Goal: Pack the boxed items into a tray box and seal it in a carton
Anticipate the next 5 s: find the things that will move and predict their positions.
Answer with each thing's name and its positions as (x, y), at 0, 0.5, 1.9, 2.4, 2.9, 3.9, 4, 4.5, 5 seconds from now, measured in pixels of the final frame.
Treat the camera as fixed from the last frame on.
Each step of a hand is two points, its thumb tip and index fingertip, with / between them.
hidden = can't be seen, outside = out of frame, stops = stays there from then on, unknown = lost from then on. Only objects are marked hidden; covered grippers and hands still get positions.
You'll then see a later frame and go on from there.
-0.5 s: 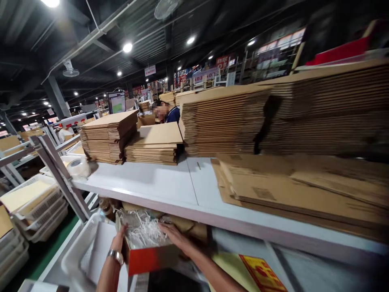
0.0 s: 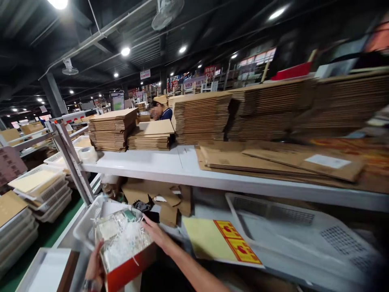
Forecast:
red tray box with small boxed items and shredded paper: (125, 246) outside outside outside outside outside outside outside outside
right hand: (138, 221)/(136, 217) outside unknown

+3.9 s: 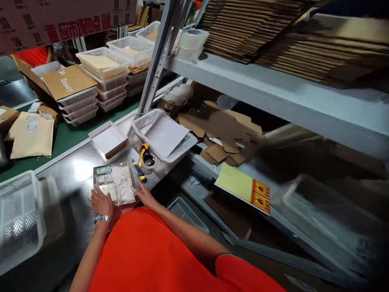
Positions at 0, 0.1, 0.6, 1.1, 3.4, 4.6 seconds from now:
left hand: (106, 192)/(95, 186) (108, 198)/(95, 191) (102, 213)/(83, 207) (119, 214)/(94, 208) (103, 216)/(100, 209) (102, 218)/(96, 206)
right hand: (132, 188)/(133, 180) (131, 191)/(131, 182) (131, 167)/(128, 158) (120, 176)/(112, 171) (110, 227)/(108, 222) (95, 217)/(95, 217)

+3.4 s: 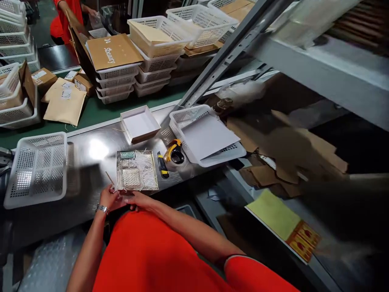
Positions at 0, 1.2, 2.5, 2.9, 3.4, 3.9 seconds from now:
left hand: (117, 191)/(116, 185) (117, 193)/(113, 180) (119, 187)/(120, 179) (124, 188)/(123, 180) (122, 173)/(115, 163) (117, 193)/(103, 184)
right hand: (124, 203)/(121, 198) (112, 189)/(113, 189) (142, 190)/(137, 186) (138, 174)/(133, 165) unknown

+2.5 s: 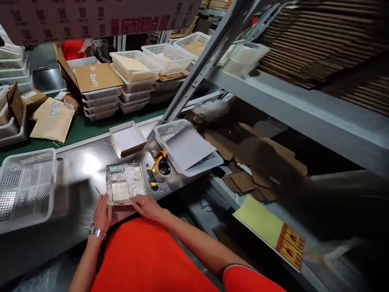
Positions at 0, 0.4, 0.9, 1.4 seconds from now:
left hand: (109, 200)/(110, 192) (114, 201)/(113, 192) (111, 185)/(105, 176) (106, 207)/(92, 198)
right hand: (132, 203)/(127, 198) (128, 186)/(123, 176) unknown

